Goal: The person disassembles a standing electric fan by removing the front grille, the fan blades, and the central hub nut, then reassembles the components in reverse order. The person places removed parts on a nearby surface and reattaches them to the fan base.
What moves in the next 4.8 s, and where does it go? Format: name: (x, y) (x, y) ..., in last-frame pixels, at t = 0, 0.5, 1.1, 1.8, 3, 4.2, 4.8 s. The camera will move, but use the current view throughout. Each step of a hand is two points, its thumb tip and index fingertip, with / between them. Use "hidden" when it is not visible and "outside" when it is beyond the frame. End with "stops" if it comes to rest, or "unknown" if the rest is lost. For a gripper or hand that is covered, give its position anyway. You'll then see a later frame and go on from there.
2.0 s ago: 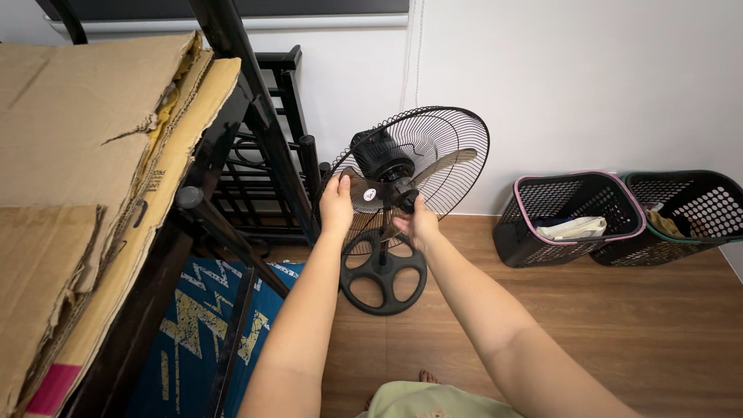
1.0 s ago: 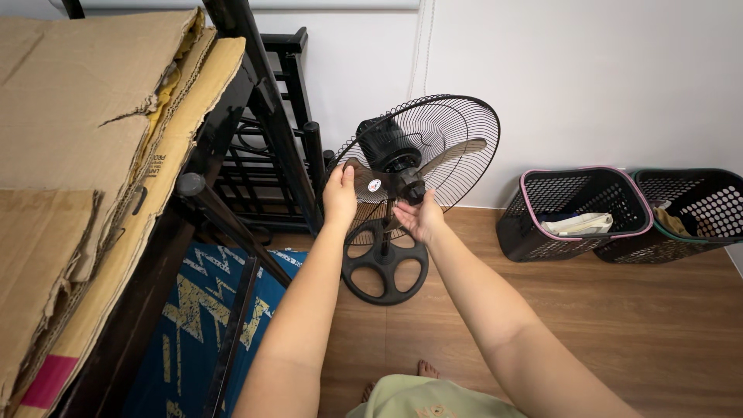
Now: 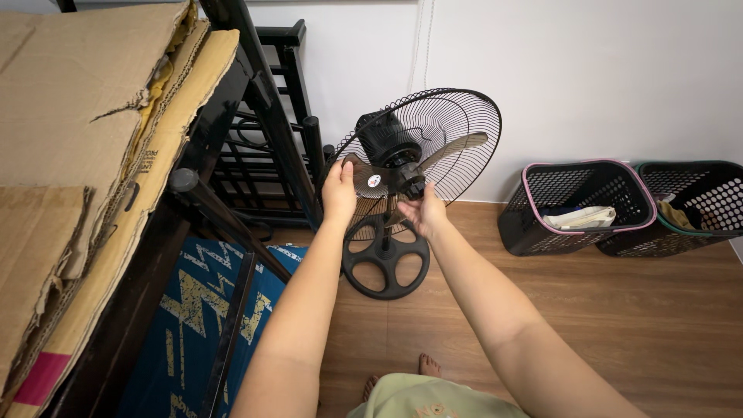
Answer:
black blade cap knob: (414, 187) (414, 193) (431, 200) (419, 180) (263, 113) outside outside
left hand: (349, 163)/(351, 161) (346, 164)/(347, 162) (338, 181)/(337, 179) (422, 205)/(415, 162) (189, 149)/(158, 99) outside outside
right hand: (429, 182)/(416, 188) (427, 186)/(409, 197) (440, 197)/(420, 195) (435, 152)/(407, 179) (256, 154)/(244, 86) outside outside

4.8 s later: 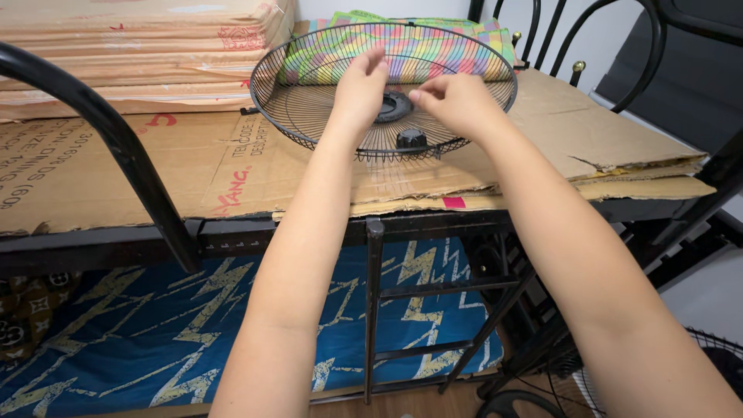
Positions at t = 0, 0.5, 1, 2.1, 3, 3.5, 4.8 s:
left hand: (384, 63)/(382, 48) (615, 131)/(622, 82) outside outside outside outside outside
right hand: (412, 98)/(422, 92) (603, 127)/(604, 113) outside outside outside outside outside

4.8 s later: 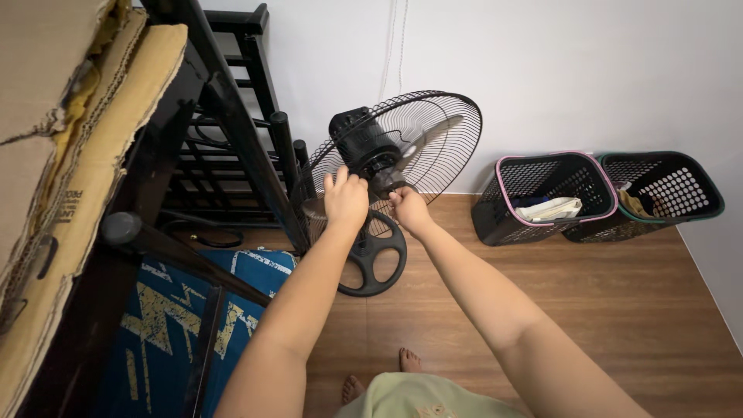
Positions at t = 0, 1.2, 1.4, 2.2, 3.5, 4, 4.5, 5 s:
translucent three-blade fan propeller: (391, 183) (382, 185) (383, 185) (409, 211) (347, 117) (220, 91) hidden hidden
left hand: (361, 188)/(360, 187) (325, 141)/(338, 114) (324, 145)/(339, 116) (335, 136)/(332, 103) (316, 96)/(323, 78) (98, 48)/(136, 13) unknown
right hand: (390, 193)/(391, 198) (390, 175)/(382, 180) (386, 180)/(384, 186) (394, 221)/(424, 198) (369, 140)/(366, 122) (279, 108)/(274, 84) outside unknown

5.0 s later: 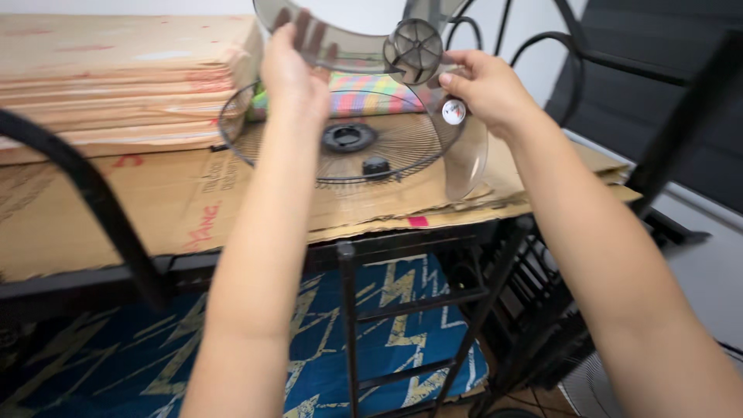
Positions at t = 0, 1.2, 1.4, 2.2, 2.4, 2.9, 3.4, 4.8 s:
black blade cap knob: (376, 168) (376, 168) (376, 168) (358, 151) (354, 144) (337, 120) (337, 120) hidden
translucent three-blade fan propeller: (413, 51) (324, 88) (328, 101) (330, 111) (331, 110) (331, 102) (331, 102) hidden
black wire front grille: (347, 135) (347, 135) (347, 135) (347, 135) (347, 135) (343, 119) (350, 101) hidden
left hand: (286, 27)/(282, 7) (320, 141)/(288, 119) (325, 149)/(290, 125) (332, 156)/(312, 139) (333, 156)/(310, 136) (325, 142)/(313, 124) (324, 134)/(315, 122) (717, 381)/(728, 367)
right hand: (443, 78)/(439, 57) (368, 121)/(359, 78) (372, 132)/(362, 94) (365, 160)/(359, 149) (354, 154)/(352, 142) (356, 177)/(350, 168) (373, 157)/(373, 150) outside

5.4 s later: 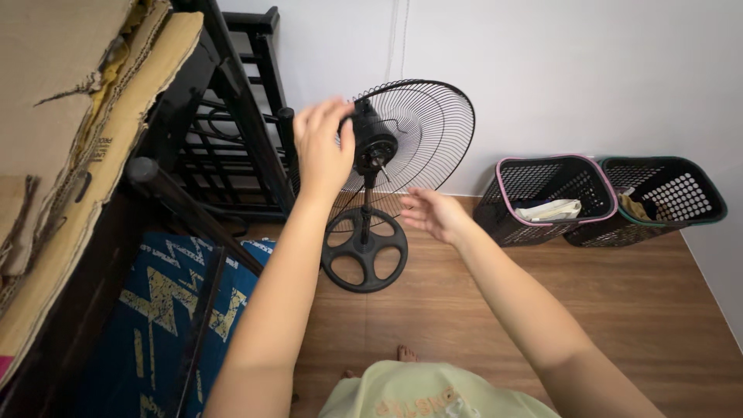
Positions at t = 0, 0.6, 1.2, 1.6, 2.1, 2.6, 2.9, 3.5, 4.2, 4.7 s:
left hand: (348, 125)/(348, 108) (348, 123)/(342, 108) (346, 121)/(340, 105) (348, 121)/(341, 105) (348, 122)/(343, 106) (355, 128)/(346, 109) (343, 132)/(346, 109) (342, 132)/(345, 109) (339, 138)/(346, 110) (362, 124)/(348, 109)
right hand: (420, 188)/(410, 191) (396, 179)/(390, 187) (391, 175)/(388, 175) (388, 173)/(390, 171) (386, 179)/(392, 171) (385, 167)/(399, 165) (386, 158)/(393, 169) (371, 165)/(401, 159) (377, 163)/(403, 164) (378, 154)/(386, 166)

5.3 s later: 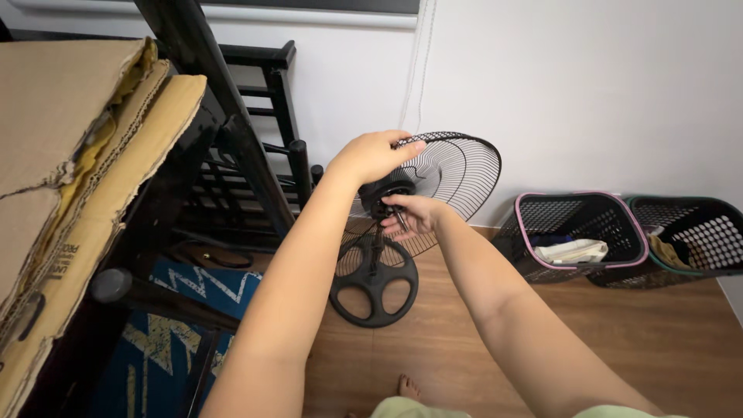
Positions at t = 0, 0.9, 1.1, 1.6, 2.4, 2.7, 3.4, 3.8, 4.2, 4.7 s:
black wire rear grille: (412, 192) (423, 185) (422, 186) (415, 187) (399, 188) (396, 188) (393, 192) (397, 189) (400, 185) (401, 184)
left hand: (422, 147)/(406, 137) (423, 143)/(405, 136) (422, 143)/(404, 135) (370, 140)/(390, 126) (395, 147)/(394, 130) (397, 146)/(396, 130) (399, 146)/(397, 131) (401, 143)/(398, 128) stops
right hand: (384, 198)/(383, 213) (379, 201)/(383, 213) (379, 202)/(384, 214) (377, 197)/(378, 214) (372, 200)/(380, 212) (370, 204)/(380, 218) (400, 194)/(382, 212) (394, 192)/(388, 203) (382, 197)/(400, 201) (404, 190)/(393, 204)

